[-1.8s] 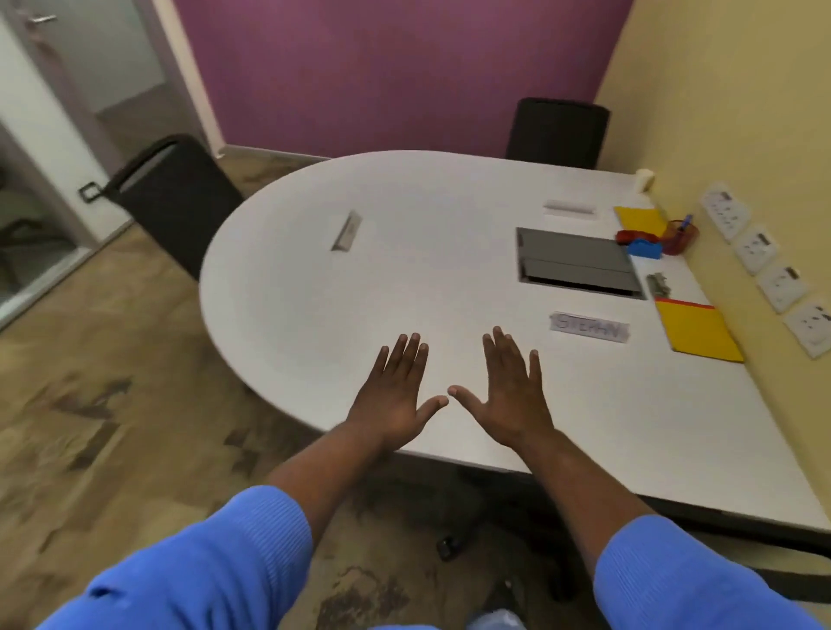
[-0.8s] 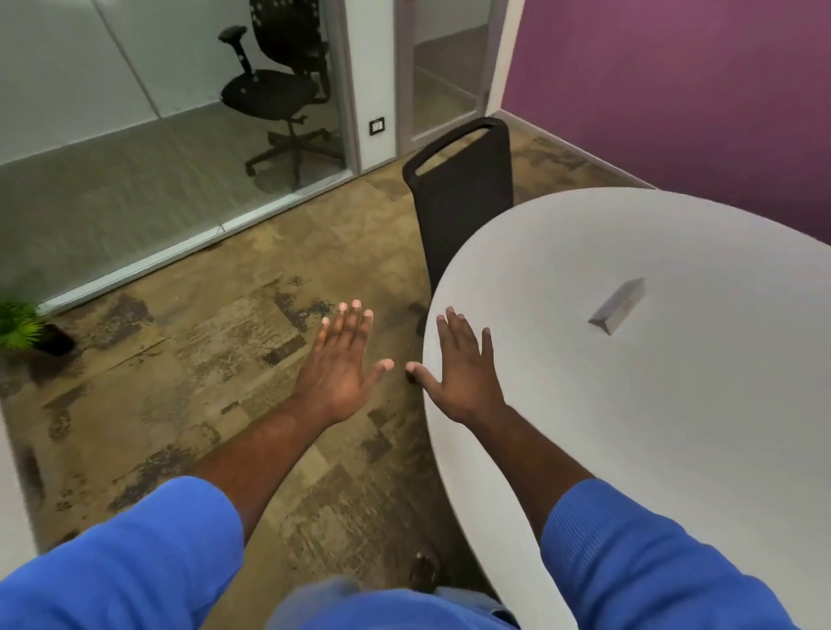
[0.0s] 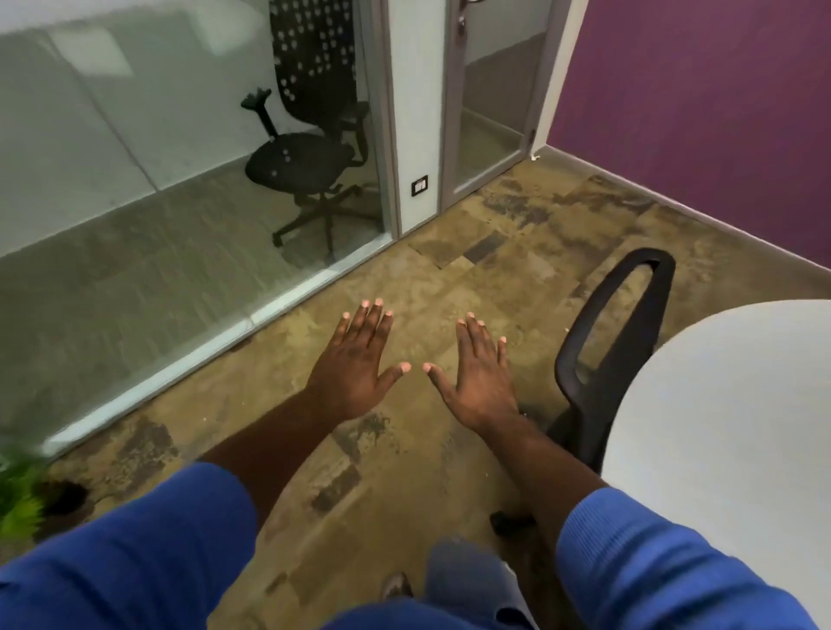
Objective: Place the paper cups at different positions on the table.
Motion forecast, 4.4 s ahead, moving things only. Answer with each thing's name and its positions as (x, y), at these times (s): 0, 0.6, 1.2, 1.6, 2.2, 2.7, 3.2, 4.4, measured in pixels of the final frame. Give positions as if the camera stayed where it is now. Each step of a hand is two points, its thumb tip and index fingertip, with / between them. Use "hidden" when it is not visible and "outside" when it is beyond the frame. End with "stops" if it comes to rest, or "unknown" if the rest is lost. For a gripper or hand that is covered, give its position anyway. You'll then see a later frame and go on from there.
left hand: (407, 355)/(386, 305) (430, 205)/(423, 179) (570, 135)/(579, 118) (669, 121)/(684, 104) outside outside outside outside
right hand: (430, 353)/(465, 313) (456, 215)/(487, 203) (579, 143)/(613, 141) (691, 131)/(729, 136) outside outside outside outside

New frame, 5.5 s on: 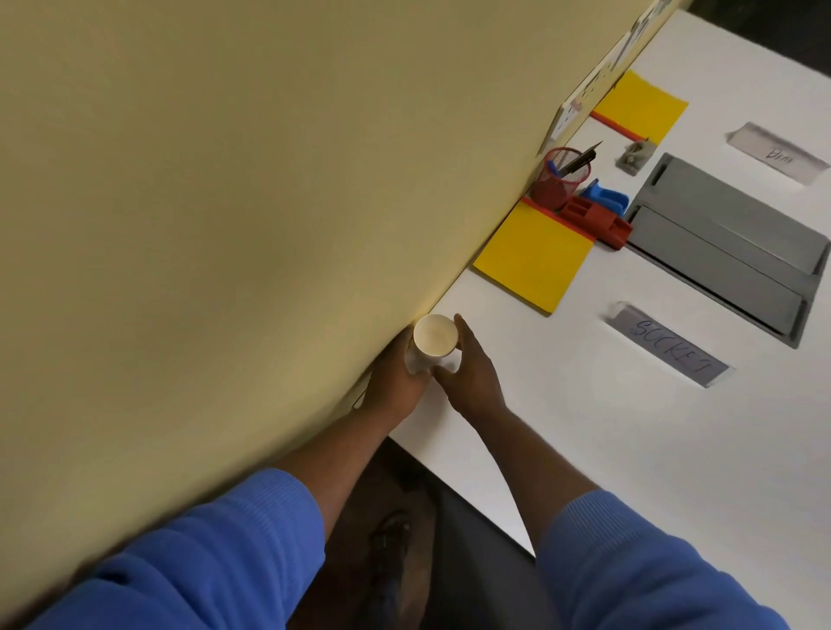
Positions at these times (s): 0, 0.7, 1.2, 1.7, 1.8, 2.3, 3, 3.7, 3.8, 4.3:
white paper cup: (435, 338) (498, 354) (706, 449) outside outside outside outside outside outside outside
white paper cup: (434, 346) (497, 364) (708, 475) outside outside outside outside outside outside outside
white paper cup: (432, 359) (491, 372) (676, 472) outside outside outside outside outside outside outside
left hand: (432, 366)/(421, 325) (489, 386)/(482, 340) (710, 505)/(693, 410) outside outside outside outside outside outside outside
right hand: (430, 369)/(459, 322) (487, 391)/(534, 339) (715, 508)/(767, 445) outside outside outside outside outside outside outside

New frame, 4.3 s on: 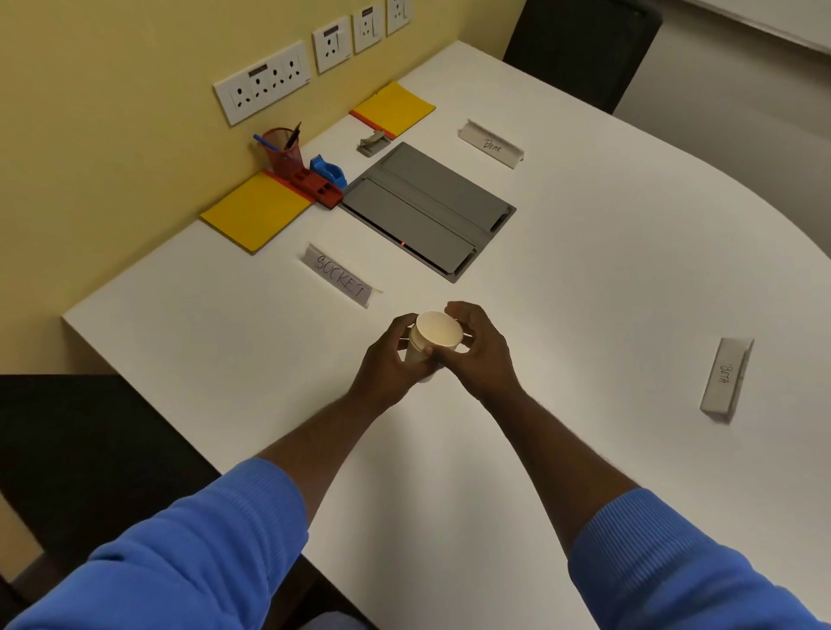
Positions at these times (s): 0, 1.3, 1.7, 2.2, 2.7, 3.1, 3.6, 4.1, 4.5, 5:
white paper cup: (438, 333) (427, 316) stops
white paper cup: (426, 346) (395, 354) (419, 352) (468, 414) (544, 538) outside outside outside outside outside
white paper cup: (421, 356) (387, 365) (411, 364) (457, 427) (526, 551) outside outside outside outside outside
left hand: (441, 362)/(416, 318) (405, 374)/(383, 342) (431, 375)/(408, 336) (487, 450)/(456, 392) (549, 585)/(523, 498) outside outside outside outside outside
right hand: (426, 348)/(450, 309) (414, 331)/(447, 290) (443, 349)/(474, 308) (478, 428)/(496, 385) (528, 562)/(570, 497) outside outside outside outside outside

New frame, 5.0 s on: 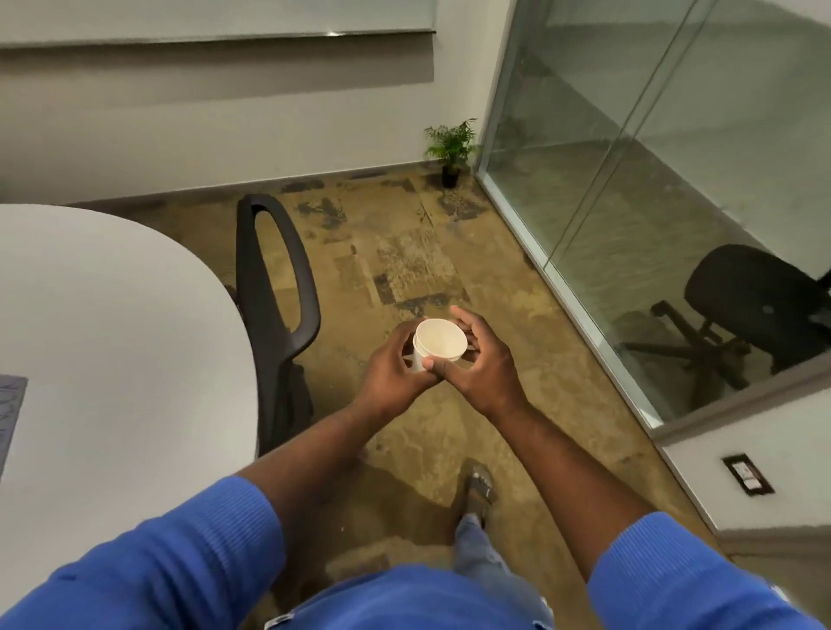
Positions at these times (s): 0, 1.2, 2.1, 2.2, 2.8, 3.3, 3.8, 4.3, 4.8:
white paper cup: (440, 340) (328, 124) (137, 121) (118, 125) outside outside outside outside outside
white paper cup: (427, 356) (331, 125) (150, 112) (132, 118) (35, 196) (19, 252) (32, 284) (20, 277) outside
left hand: (447, 364)/(432, 319) (343, 127)/(317, 108) (158, 105)/(121, 111) (140, 108)/(101, 115) (42, 181)/(11, 207) (22, 234)/(8, 270) (34, 265)/(24, 301) (20, 255)/(14, 298) outside
right hand: (427, 354)/(451, 302) (328, 120)/(317, 96) (152, 104)/(111, 90) (133, 111)/(87, 97) outside outside outside outside outside

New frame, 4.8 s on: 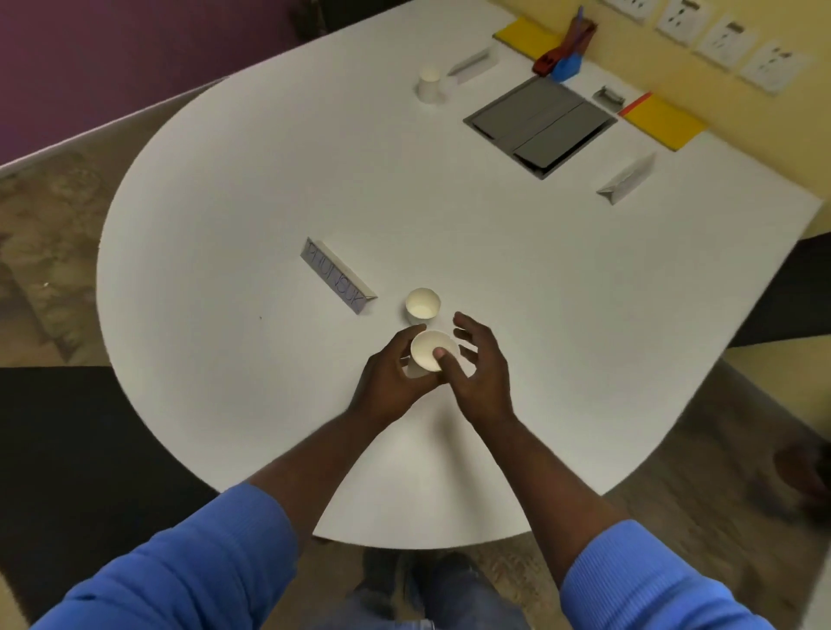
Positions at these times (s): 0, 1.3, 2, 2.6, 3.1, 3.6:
white paper cup: (432, 352) outside outside (781, 170) (710, 163) (688, 144)
left hand: (453, 379)/(430, 331) outside outside (767, 209)/(728, 192) (695, 222)/(665, 209) (693, 224)/(666, 207)
right hand: (441, 353)/(461, 320) outside outside (779, 179)/(779, 147) (706, 172)/(713, 147) (683, 149)/(693, 130)

